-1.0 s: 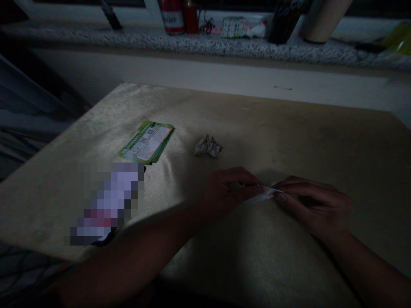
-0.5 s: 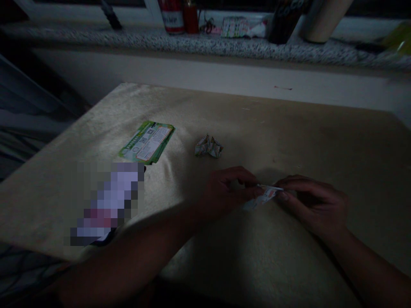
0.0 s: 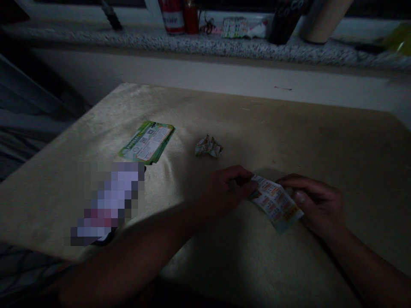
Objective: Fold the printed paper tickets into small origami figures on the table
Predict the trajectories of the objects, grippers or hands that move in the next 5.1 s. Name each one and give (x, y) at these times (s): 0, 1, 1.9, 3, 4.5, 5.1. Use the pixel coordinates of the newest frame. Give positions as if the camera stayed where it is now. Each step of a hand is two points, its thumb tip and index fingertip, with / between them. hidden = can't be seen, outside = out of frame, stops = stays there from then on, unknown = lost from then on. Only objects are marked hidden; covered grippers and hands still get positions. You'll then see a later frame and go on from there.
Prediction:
printed paper ticket: (275, 203) (269, 190) (270, 176) (261, 195) (265, 204) (266, 208)
left hand: (260, 186)/(256, 187) (261, 195)/(266, 186) (264, 192)/(265, 193) (264, 190)/(260, 181) (264, 204)/(264, 199) (267, 211)/(267, 207)
right hand: (288, 194)/(280, 188) (280, 190)/(278, 184) (283, 194)/(290, 189) (273, 200)/(277, 206) (270, 203)/(271, 200) (269, 207)/(269, 206)

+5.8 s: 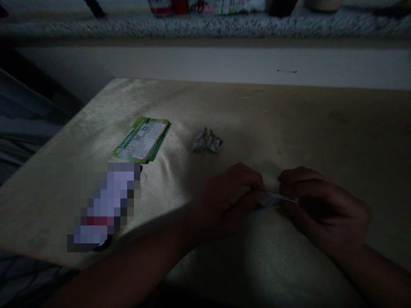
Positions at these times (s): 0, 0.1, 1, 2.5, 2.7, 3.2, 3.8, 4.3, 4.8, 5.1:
printed paper ticket: (272, 201) (271, 201) (273, 198) (277, 206) (273, 204) (268, 205) (266, 207) (266, 206) (264, 214) (258, 206)
left hand: (267, 201)/(268, 197) (267, 200)/(269, 198) (260, 198)/(266, 195) (266, 201)/(267, 197) (261, 195)/(262, 193) (260, 191)/(259, 191) (261, 186)/(256, 188) (261, 182)/(254, 186) (270, 193)/(264, 195) (263, 186)/(258, 194)
right hand: (280, 203)/(285, 201) (280, 203)/(285, 200) (285, 199)/(290, 200) (296, 204)/(298, 211) (293, 202)/(293, 204) (285, 201)/(286, 206) (282, 201)/(285, 216) (276, 200)/(286, 215) (275, 201)/(291, 222) (270, 191)/(277, 205)

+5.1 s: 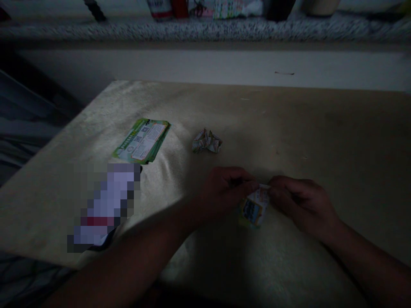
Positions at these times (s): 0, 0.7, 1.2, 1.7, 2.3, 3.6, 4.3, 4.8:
printed paper ticket: (256, 205) (245, 198) (244, 197) (243, 200) (243, 199) (265, 186) (262, 197) (258, 199)
left hand: (261, 185)/(256, 193) (247, 180)/(244, 184) (247, 181)/(243, 184) (245, 183)/(242, 186) (245, 181)/(240, 185) (263, 185)/(255, 191) (265, 187)/(262, 186) (262, 186)/(260, 181)
right hand: (268, 191)/(275, 204) (254, 188)/(250, 187) (255, 192)/(251, 190) (253, 192)/(251, 191) (250, 199)/(251, 190) (265, 187)/(272, 196) (266, 191)/(276, 193) (268, 191)/(271, 186)

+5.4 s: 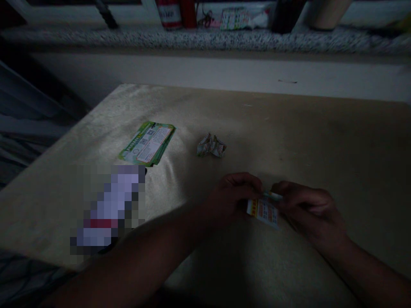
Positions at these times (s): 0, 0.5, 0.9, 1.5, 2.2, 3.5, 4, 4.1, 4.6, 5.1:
printed paper ticket: (264, 208) (263, 204) (265, 203) (265, 199) (272, 187) (264, 212) (263, 210) stops
left hand: (262, 195)/(259, 191) (268, 192)/(268, 179) (268, 191)/(271, 185) (265, 186)/(266, 176) (266, 188)/(265, 198) (268, 198)/(266, 198) (269, 200)/(265, 200) (269, 201)/(265, 200) (269, 194)/(263, 194) (266, 193)/(262, 197)
right hand: (282, 205)/(283, 214) (271, 199)/(274, 194) (273, 194)/(274, 193) (276, 192)/(279, 197) (281, 192)/(282, 191) (271, 198)/(273, 198) (270, 199)/(272, 203) (270, 199)/(273, 205) (275, 197)/(276, 201) (274, 197)/(275, 200)

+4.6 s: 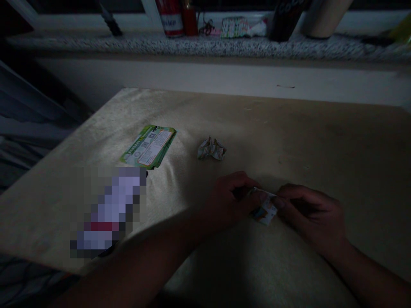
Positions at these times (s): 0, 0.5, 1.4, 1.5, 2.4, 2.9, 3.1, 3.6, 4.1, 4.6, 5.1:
left hand: (268, 197)/(263, 196) (265, 196)/(261, 200) (268, 200)/(260, 198) (268, 201)/(261, 200) (271, 212)/(267, 209) (275, 215)/(270, 212) (276, 216)/(270, 212) (277, 216)/(271, 212) (275, 212)/(268, 211) stops
right hand: (274, 200)/(276, 204) (273, 200)/(274, 203) (277, 202)/(279, 205) (276, 202)/(278, 205) (275, 208)/(278, 212) (276, 210)/(281, 216) stops

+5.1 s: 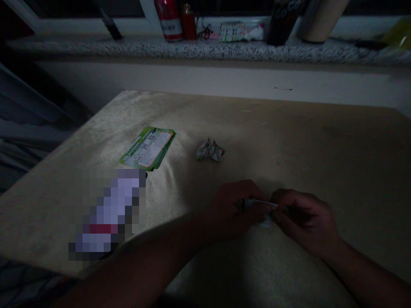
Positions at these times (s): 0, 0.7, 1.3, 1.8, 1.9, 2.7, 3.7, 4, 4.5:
printed paper ticket: (262, 208) (259, 204) (260, 206) (260, 206) (259, 206) (259, 206) (259, 207) (257, 206) (255, 204)
left hand: (272, 212)/(267, 209) (270, 207)/(263, 206) (271, 208)/(264, 209) (271, 209)/(265, 209) (271, 208)/(265, 208) (269, 203)/(263, 204) (270, 205)/(263, 207) (267, 200)/(263, 204) (264, 194)/(261, 200)

